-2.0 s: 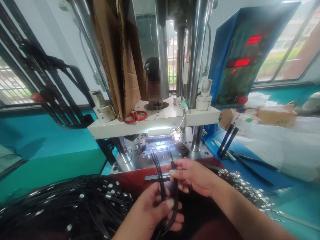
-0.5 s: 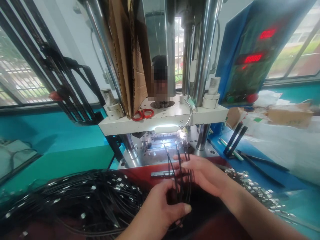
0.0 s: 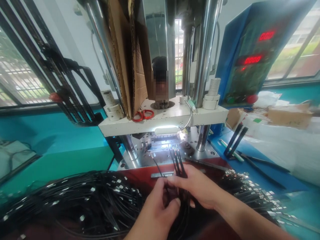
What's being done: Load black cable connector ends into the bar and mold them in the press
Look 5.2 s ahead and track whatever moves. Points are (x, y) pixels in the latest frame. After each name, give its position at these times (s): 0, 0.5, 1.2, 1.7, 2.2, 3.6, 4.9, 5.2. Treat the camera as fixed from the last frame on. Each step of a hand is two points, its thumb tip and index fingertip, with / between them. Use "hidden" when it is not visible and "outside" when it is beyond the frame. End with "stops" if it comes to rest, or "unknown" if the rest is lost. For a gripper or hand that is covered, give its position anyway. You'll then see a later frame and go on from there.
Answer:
bunch of black cables with metal connector ends: (181, 183) (173, 186) (185, 200) (166, 187) (163, 183) (170, 182) (166, 182) (165, 182)
slotted metal loading bar: (163, 175) (163, 175) (163, 175) (179, 173) (176, 164) (174, 155) stops
left hand: (182, 199)/(180, 186) (176, 176)/(176, 173) (193, 187)/(199, 197) (177, 173)/(179, 180) (175, 173)/(173, 172) (183, 176)/(181, 181) (177, 168)/(174, 176) (176, 169)/(175, 177)
right hand: (170, 177)/(173, 178) (163, 192)/(162, 190) (178, 165)/(168, 165) (187, 175)/(183, 172) (181, 170)/(177, 169) (180, 161)/(174, 156) (181, 156)/(177, 152) (181, 157)/(177, 153)

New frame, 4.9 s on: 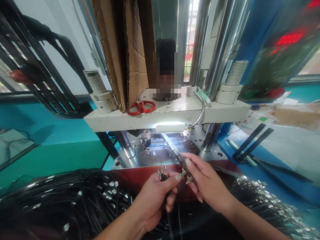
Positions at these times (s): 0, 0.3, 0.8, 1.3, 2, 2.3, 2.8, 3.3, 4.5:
bunch of black cables with metal connector ends: (167, 192) (166, 192) (167, 192) (170, 198) (169, 197) (168, 197) (168, 202) (171, 199) (168, 203)
slotted metal loading bar: (180, 159) (179, 157) (175, 158) (182, 161) (177, 166) (176, 166) (178, 167) (182, 164) (173, 169)
left hand: (181, 174)/(177, 184) (180, 176)/(178, 186) (183, 176)/(180, 185) (176, 178)/(179, 173) (180, 176)/(178, 186) (181, 179)/(178, 187) (176, 173)/(177, 184) (170, 170)/(169, 173) (173, 174)/(172, 182)
right hand: (187, 160)/(181, 153) (187, 162)/(180, 155) (184, 169)/(176, 160) (189, 160)/(183, 154) (184, 166)/(178, 160) (183, 166)/(177, 161) (184, 165)/(178, 158) (188, 161)/(182, 155) (180, 171)/(173, 164)

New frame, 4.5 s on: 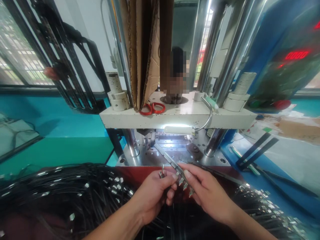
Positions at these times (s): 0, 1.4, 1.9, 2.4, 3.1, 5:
bunch of black cables with metal connector ends: (173, 202) (175, 203) (177, 205) (186, 206) (182, 204) (187, 209)
slotted metal loading bar: (178, 169) (180, 168) (179, 171) (193, 170) (191, 170) (195, 175)
left hand: (178, 175)/(176, 182) (174, 168)/(172, 177) (174, 168)/(176, 177) (173, 173)/(171, 177) (171, 164)/(175, 169) unknown
right hand: (186, 172)/(178, 165) (188, 168)/(182, 161) (186, 171)/(179, 165) (203, 169)/(193, 166) (200, 173)/(191, 167) (204, 177)/(191, 169)

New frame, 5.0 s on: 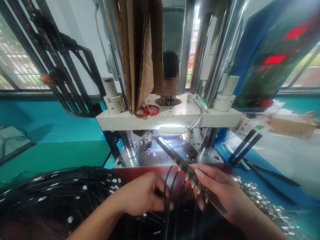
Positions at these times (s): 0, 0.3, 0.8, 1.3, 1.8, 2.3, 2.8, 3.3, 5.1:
bunch of black cables with metal connector ends: (180, 202) (171, 220) (173, 222) (178, 202) (176, 200) (175, 202) (173, 203) (175, 207) (174, 162)
slotted metal loading bar: (188, 171) (168, 196) (172, 191) (181, 170) (178, 170) (177, 174) (175, 175) (176, 175) (168, 135)
right hand: (195, 172)/(185, 166) (186, 201)/(173, 195) (186, 196)/(176, 189) (188, 173)/(181, 168) (185, 176)/(177, 169) (184, 180)/(176, 170) (183, 182)/(174, 171) (187, 180)/(175, 172) (183, 135)/(181, 139)

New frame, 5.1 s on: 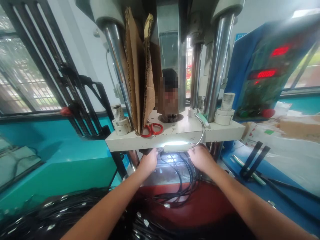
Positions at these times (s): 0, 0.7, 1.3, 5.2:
bunch of black cables with metal connector ends: (183, 180) (171, 181) (181, 181) (184, 179)
left hand: (160, 154)/(161, 151) (165, 157)/(167, 155) (162, 160)/(168, 154) (163, 157)/(166, 150)
right hand: (189, 150)/(187, 154) (177, 168)/(174, 173) (183, 161)/(186, 164) (187, 151)/(185, 152)

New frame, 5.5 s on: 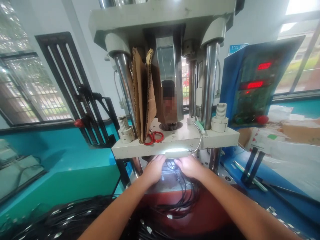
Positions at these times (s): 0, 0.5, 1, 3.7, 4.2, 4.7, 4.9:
left hand: (159, 166)/(169, 156) (166, 162)/(170, 158) (167, 168)/(175, 160) unknown

